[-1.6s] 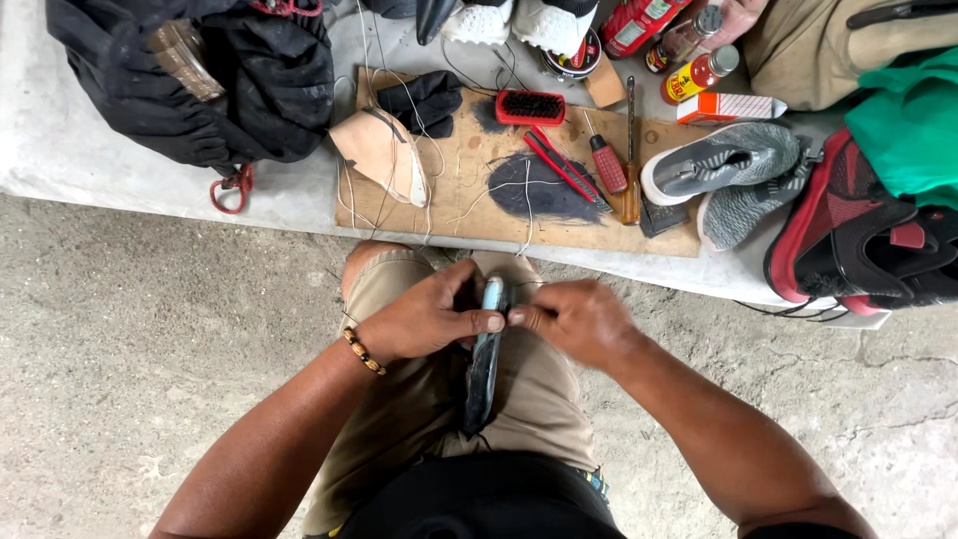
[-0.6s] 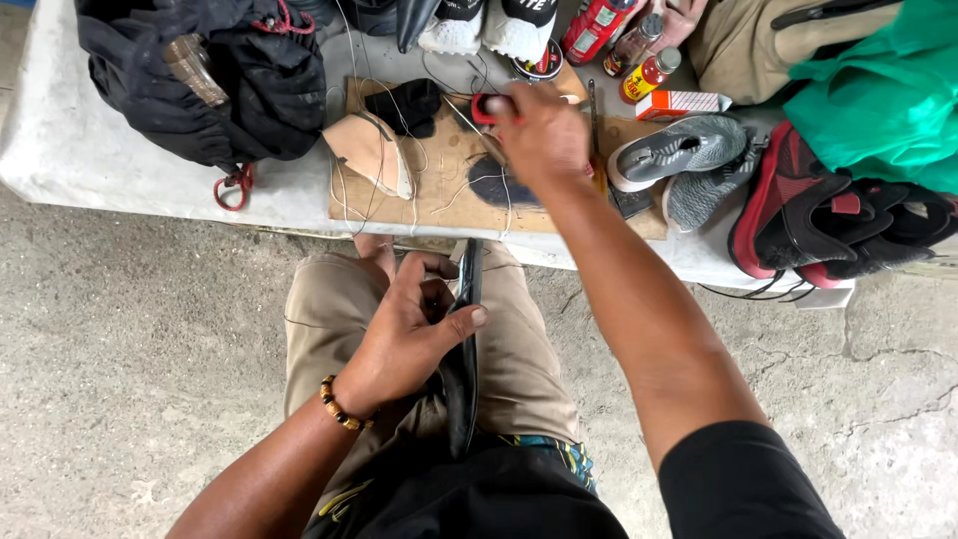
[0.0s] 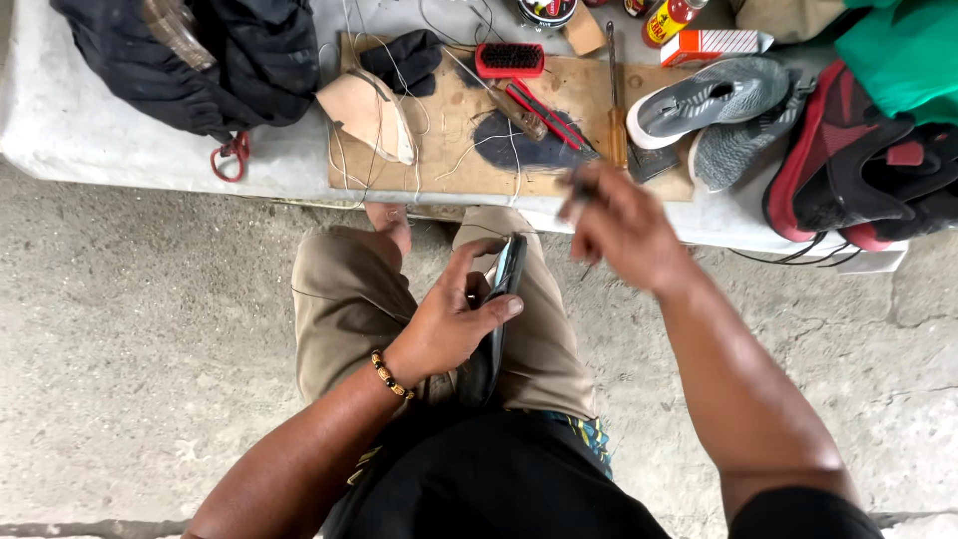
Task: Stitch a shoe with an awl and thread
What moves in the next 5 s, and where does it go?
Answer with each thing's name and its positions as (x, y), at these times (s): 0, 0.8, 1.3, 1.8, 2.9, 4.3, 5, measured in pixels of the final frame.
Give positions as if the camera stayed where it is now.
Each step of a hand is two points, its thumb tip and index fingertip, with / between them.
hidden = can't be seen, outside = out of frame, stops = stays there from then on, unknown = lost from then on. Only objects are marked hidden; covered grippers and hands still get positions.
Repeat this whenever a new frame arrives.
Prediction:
red-handled stitching awl: (585, 192) (559, 280) (571, 284) (584, 276) (560, 263) (555, 252) (565, 262)
black stitching thread: (486, 229) (486, 229) (486, 229) (486, 229) (486, 229) (495, 227) (513, 229)
left hand: (515, 299)/(498, 249) (502, 300)/(496, 247) (497, 272)/(501, 260) (529, 275)/(521, 252) (531, 272)/(519, 256) (487, 261)/(502, 251) (499, 255)/(513, 246)
right hand: (573, 201)/(558, 185) (544, 284)/(544, 262) (551, 289)/(552, 265) (567, 272)/(558, 257) (549, 265)/(541, 257) (529, 243)/(537, 263) (534, 251)/(562, 271)

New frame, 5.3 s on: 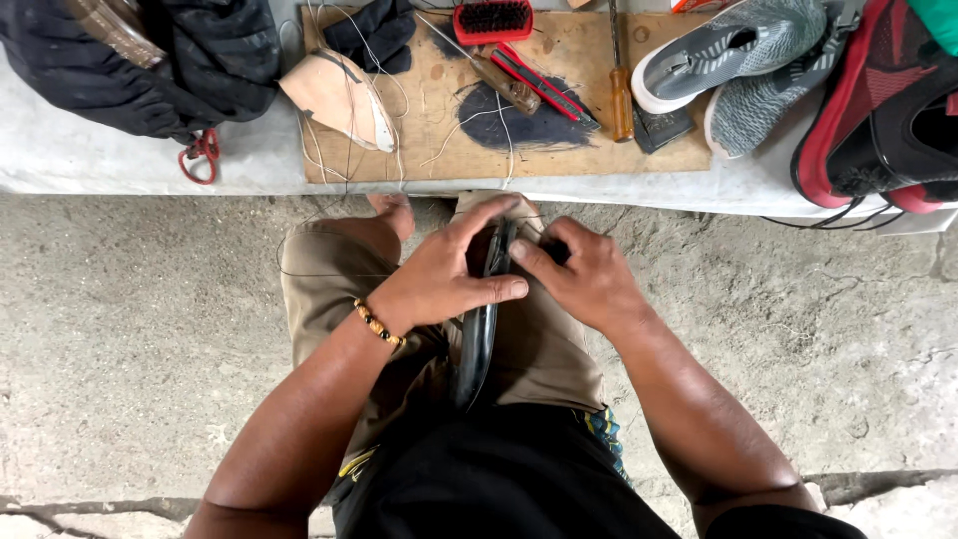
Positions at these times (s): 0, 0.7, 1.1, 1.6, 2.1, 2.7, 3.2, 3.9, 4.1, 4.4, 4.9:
black flat shoe: (479, 317) (478, 316) (479, 314) (484, 315) (478, 331) (478, 338) (501, 347) (439, 291) (422, 304) stops
red-handled stitching awl: (551, 249) (529, 257) (528, 251) (529, 255) (539, 280) (550, 344) (559, 290) (464, 287) (489, 273) (495, 304) (501, 300)
black stitching thread: (512, 219) (513, 218) (462, 233) (517, 222) (513, 228) (504, 290) (489, 239) (498, 231) (454, 242) stops
left hand: (534, 283)/(517, 189) (485, 236)/(485, 220) (399, 192)/(399, 226) (507, 254)/(494, 190) (497, 296)/(497, 220) (488, 304)/(494, 228) (465, 269)/(457, 296) (435, 320)/(419, 245) (428, 330)/(409, 269) (410, 319)/(401, 289) (415, 313)/(409, 290)
right hand: (516, 244)/(543, 254) (476, 267)/(510, 258) (473, 262)/(513, 255) (523, 262)/(515, 249) (525, 282)/(515, 268) (522, 350)/(512, 333) (492, 313)/(515, 262) (411, 310)/(423, 249) (481, 277)/(471, 241) (470, 317)/(463, 283) (479, 308)/(473, 286)

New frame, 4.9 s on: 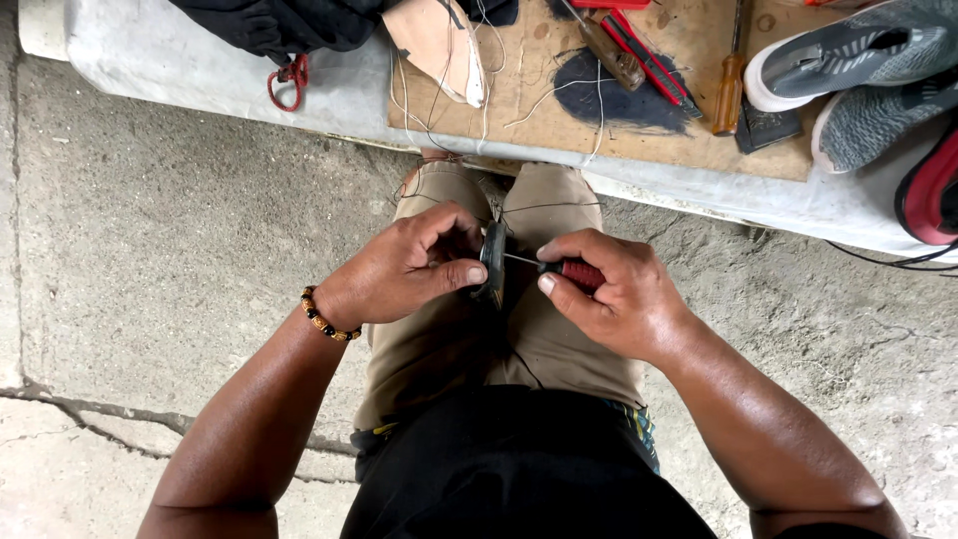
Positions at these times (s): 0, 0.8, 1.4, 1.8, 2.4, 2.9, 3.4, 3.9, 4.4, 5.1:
black flat shoe: (493, 265) (513, 267) (515, 272) (508, 271) (511, 270) (508, 276) (513, 274) (515, 274) (525, 271) (500, 271)
red-handled stitching awl: (572, 271) (580, 268) (575, 263) (567, 268) (575, 267) (573, 268) (552, 268) (547, 267) (577, 267) (600, 304)
black stitching thread: (539, 207) (539, 207) (539, 207) (539, 207) (535, 206) (530, 212) (535, 210) (537, 209) (546, 207) (547, 262)
left hand: (485, 268)/(480, 245) (516, 278)/(502, 253) (519, 292)/(508, 260) (512, 286)/(499, 257) (499, 239)/(502, 223) (470, 262)/(491, 256) (486, 273)/(507, 273) (484, 272)/(503, 272) (501, 260)/(520, 262) (494, 276)/(494, 216)
right hand: (548, 275)/(546, 252) (559, 272)/(557, 259) (547, 277)/(543, 268) (540, 277)/(542, 263) (556, 273)/(548, 254) (552, 275)/(550, 255) (548, 272)/(547, 257) (537, 269)/(554, 281) (544, 267)/(559, 258) (602, 261)/(582, 278)

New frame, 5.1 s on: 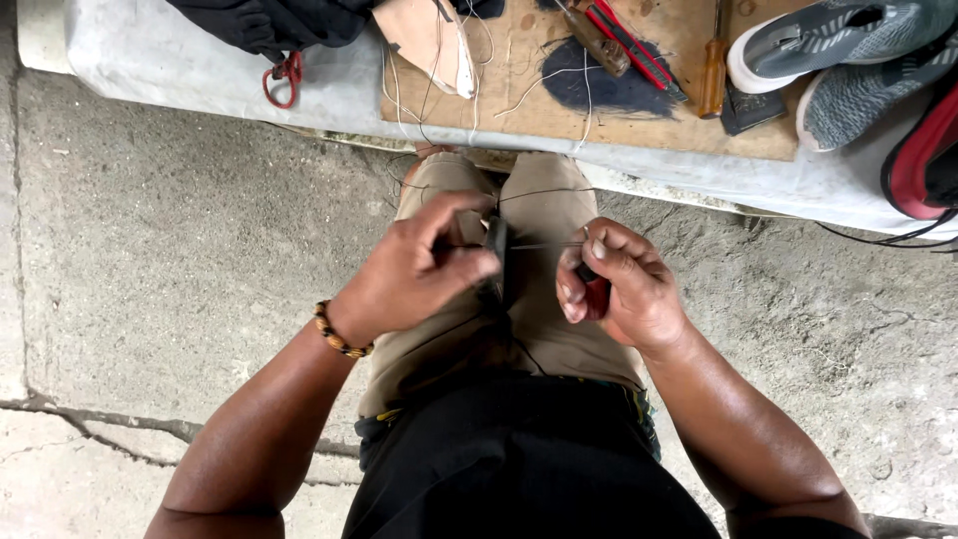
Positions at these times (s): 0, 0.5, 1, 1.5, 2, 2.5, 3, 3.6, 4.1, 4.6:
red-handled stitching awl: (593, 284) (548, 253) (551, 256) (653, 306) (773, 286) (639, 256) (566, 259) (547, 262) (574, 254) (562, 277)
black stitching thread: (539, 246) (414, 213) (511, 251) (555, 250) (557, 229) (552, 239) (513, 243) (500, 252) (559, 228) (576, 225)
left hand: (487, 259)/(486, 202) (380, 222)/(373, 180) (462, 251)/(466, 237) (436, 254)/(472, 239) (448, 263)/(420, 277) (462, 265)/(449, 260) (451, 256)/(456, 243) (455, 249)/(434, 239) (444, 242)/(424, 219) (472, 275)/(464, 246)
right hand: (593, 242)/(574, 260) (529, 258)/(527, 239) (536, 256)/(525, 242) (670, 299)/(640, 261) (849, 267)/(814, 203) (613, 253)/(610, 253) (541, 262)/(535, 251) (508, 253)/(502, 246) (543, 254)/(547, 211) (543, 285)/(541, 256)

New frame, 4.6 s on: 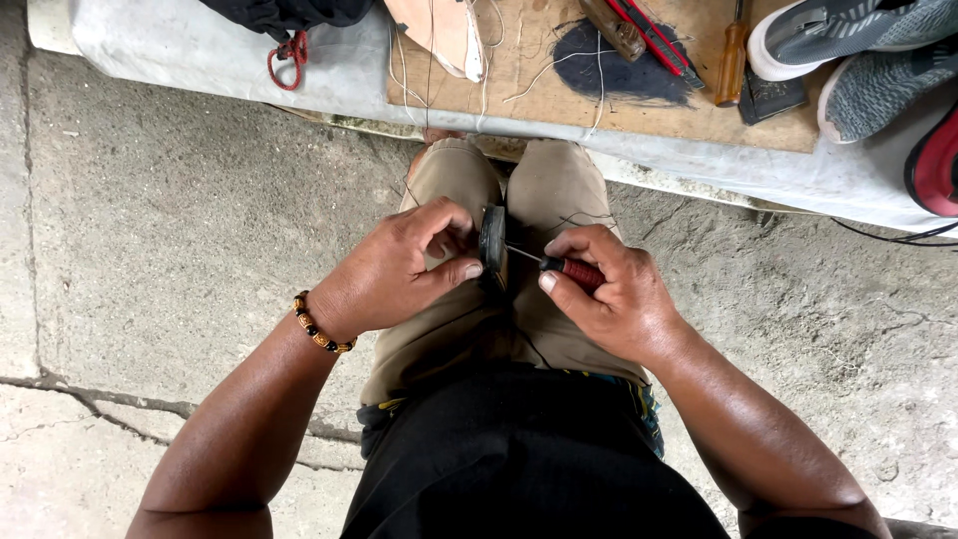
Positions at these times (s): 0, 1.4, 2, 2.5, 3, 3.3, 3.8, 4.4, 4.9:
black flat shoe: (493, 249) (515, 247) (520, 246) (508, 243) (510, 244) (515, 248) (505, 247) (516, 242) (526, 237)
red-handled stitching awl: (569, 269) (588, 259) (580, 246) (566, 247) (537, 247) (545, 243) (535, 240) (542, 235) (589, 239)
black stitching thread: (584, 219) (584, 219) (584, 219) (486, 260) (495, 240) (495, 264) (488, 257) (499, 238) (560, 227)
left hand: (477, 265)/(470, 236) (519, 263)/(515, 233) (527, 261)/(522, 228) (466, 268)/(471, 270) (508, 244)/(506, 228) (492, 264)/(491, 232) (483, 259)/(489, 249) (492, 245)/(501, 221) (511, 239)/(519, 226)
right hand: (550, 277)/(548, 247) (567, 260)/(567, 248) (554, 255)/(555, 241) (555, 251)/(557, 238) (530, 252)/(539, 237) (541, 253)/(550, 232) (538, 254)/(544, 252) (533, 251)/(560, 242) (549, 242)/(599, 241)

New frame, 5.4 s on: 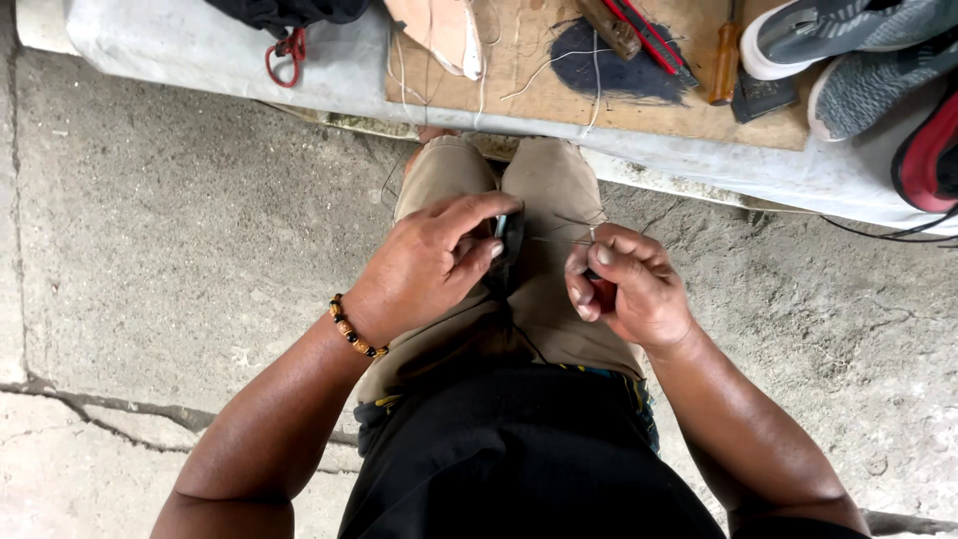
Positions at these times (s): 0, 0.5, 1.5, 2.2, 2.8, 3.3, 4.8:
black flat shoe: (506, 244) (494, 241) (494, 241) (494, 241) (494, 241) (491, 237) (530, 254)
red-handled stitching awl: (597, 279) (532, 248) (597, 273) (640, 250) (637, 242) (545, 250) (634, 276)
black stitching thread: (569, 220) (428, 207) (532, 234) (550, 219) (530, 231) (504, 237) (370, 238)
left hand: (496, 242)/(518, 195) (379, 195)/(393, 166) (461, 234)/(479, 218) (459, 252)/(436, 268) (466, 245)/(461, 232) (474, 238)/(456, 226) (520, 205)/(504, 207)
right hand: (599, 249)/(580, 267) (528, 261)/(519, 244) (590, 254)/(567, 246) (628, 234)/(620, 216) (619, 229)/(621, 189) (508, 239)/(506, 234) (599, 273)/(599, 238)

